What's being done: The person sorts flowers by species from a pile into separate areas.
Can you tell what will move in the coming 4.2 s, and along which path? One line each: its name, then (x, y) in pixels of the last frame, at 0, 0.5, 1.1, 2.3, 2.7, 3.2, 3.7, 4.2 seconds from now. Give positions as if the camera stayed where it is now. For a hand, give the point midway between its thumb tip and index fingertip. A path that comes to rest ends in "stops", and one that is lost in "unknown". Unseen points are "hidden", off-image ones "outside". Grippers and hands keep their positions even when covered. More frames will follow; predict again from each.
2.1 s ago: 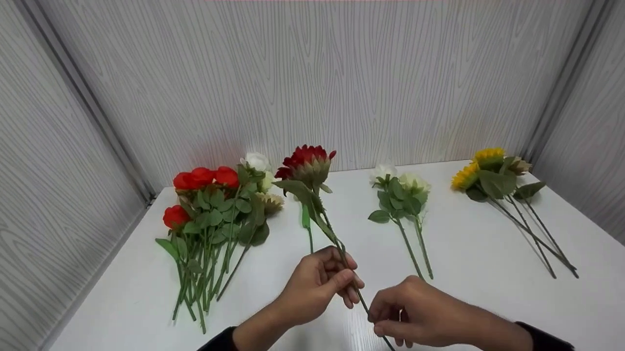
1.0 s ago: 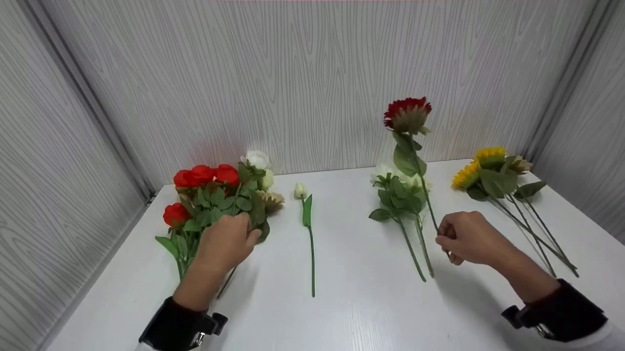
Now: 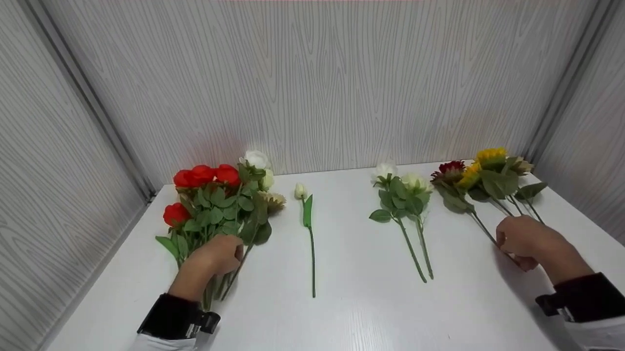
white rose: (251, 181) (247, 193) (249, 194) (296, 164) (395, 209) (405, 200) (420, 186) (407, 202)
left hand: (232, 255) (238, 237) (248, 243) (293, 229) (352, 295) (351, 272) (262, 230) (240, 260)
right hand: (500, 245) (489, 242) (491, 246) (414, 239) (374, 274) (388, 259) (411, 237) (414, 236)

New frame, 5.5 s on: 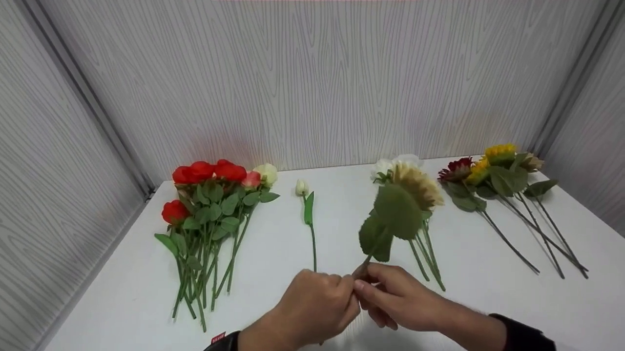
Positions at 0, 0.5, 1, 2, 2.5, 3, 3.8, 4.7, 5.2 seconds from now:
beige sunflower: (388, 226) (393, 225) (448, 180) (521, 190) stops
yellow tulip: hidden hidden hidden hidden hidden (142, 225) (275, 208) (298, 229) (304, 223)
red rose: (184, 245) (184, 245) (184, 245) (184, 245) (184, 245) (184, 245) (184, 245) (184, 245) (166, 267)
left hand: (341, 291) (347, 294) (296, 253) (168, 254) (176, 267) (156, 234) (268, 225) (275, 247) (179, 256)
right hand: (350, 284) (357, 279) (410, 236) (526, 220) (522, 228) stops

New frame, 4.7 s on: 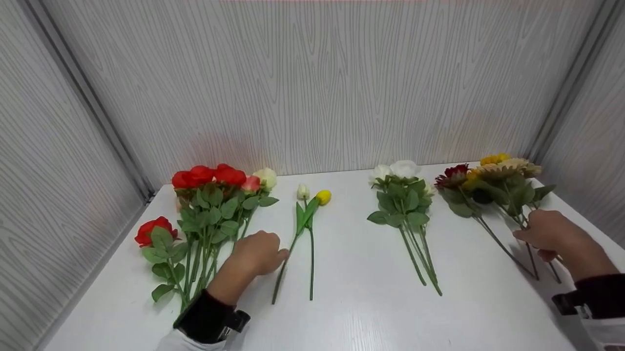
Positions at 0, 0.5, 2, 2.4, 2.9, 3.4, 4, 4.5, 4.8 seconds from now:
red rose: (169, 265) (170, 268) (245, 213) (334, 216) (387, 199) (376, 192) (397, 183) (405, 201) (403, 201)
left hand: (274, 251) (178, 260) (240, 228) (324, 232) (384, 220) (369, 214) (254, 212) (190, 261) (189, 252)

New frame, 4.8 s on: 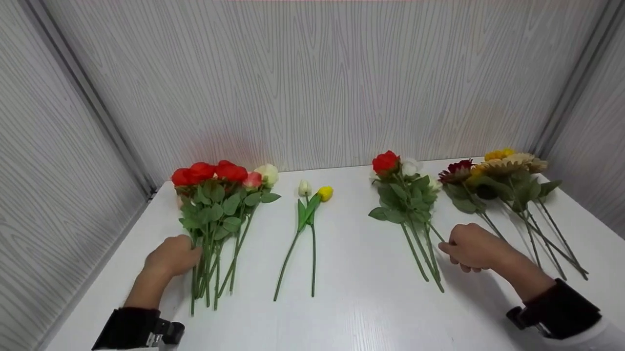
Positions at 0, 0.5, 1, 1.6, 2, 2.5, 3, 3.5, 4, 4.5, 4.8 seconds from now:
pink tulip: (191, 244) (185, 215) (217, 207) (307, 238) stops
red rose with bud: (187, 196) (187, 196) (187, 196) (187, 196) (187, 196) (187, 196) (184, 215) (162, 214) (193, 161) (305, 162) (363, 170)
left hand: (191, 249) (185, 227) (214, 227) (290, 252) (263, 250) (191, 254) (171, 266) (174, 248) (199, 226) (278, 258) (318, 284)
right hand: (442, 250) (443, 262) (441, 266) (441, 267) (441, 268) (441, 268) (442, 268) (441, 268) (440, 253) (413, 251) (386, 269)

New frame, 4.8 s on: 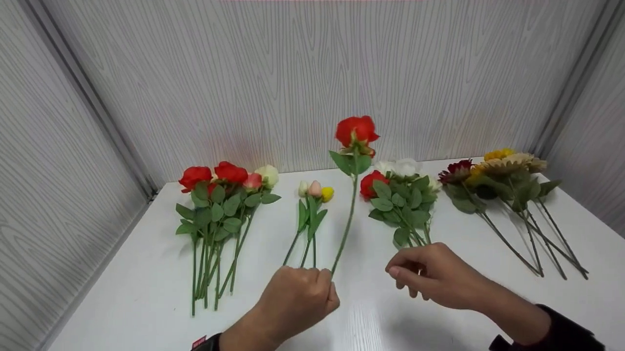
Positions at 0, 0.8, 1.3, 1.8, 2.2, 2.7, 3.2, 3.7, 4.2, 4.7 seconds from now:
red rose with bud: (353, 190) (415, 179) (421, 185) (413, 201) (407, 206) (398, 196) stops
large red rose: (202, 215) (202, 215) (202, 215) (202, 217) (203, 218) (223, 190) (308, 201) (396, 243) (417, 245) (415, 185)
left hand: (318, 286) (328, 280) (215, 230) (200, 266) (201, 252) (217, 239) (282, 272) (330, 335) outside unknown
right hand: (386, 270) (395, 259) (420, 242) (434, 245) (431, 251) (428, 244) (397, 262) (362, 311) (366, 325) (398, 248)

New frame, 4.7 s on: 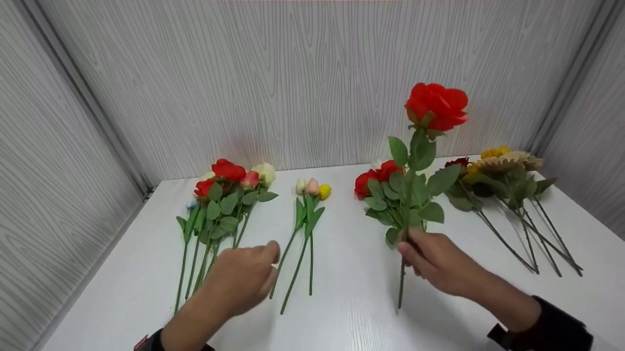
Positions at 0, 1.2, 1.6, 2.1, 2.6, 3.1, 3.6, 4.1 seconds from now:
large red rose: (413, 183) (408, 199) stops
blue and white tulip: (186, 244) (190, 245) (189, 226) (258, 217) (292, 240) stops
peach-pink tulip: (197, 241) (197, 241) (197, 241) (197, 241) (197, 241) (197, 241) (197, 238) (188, 224)
right hand: (395, 247) (416, 234) (420, 239) (434, 249) (434, 253) stops

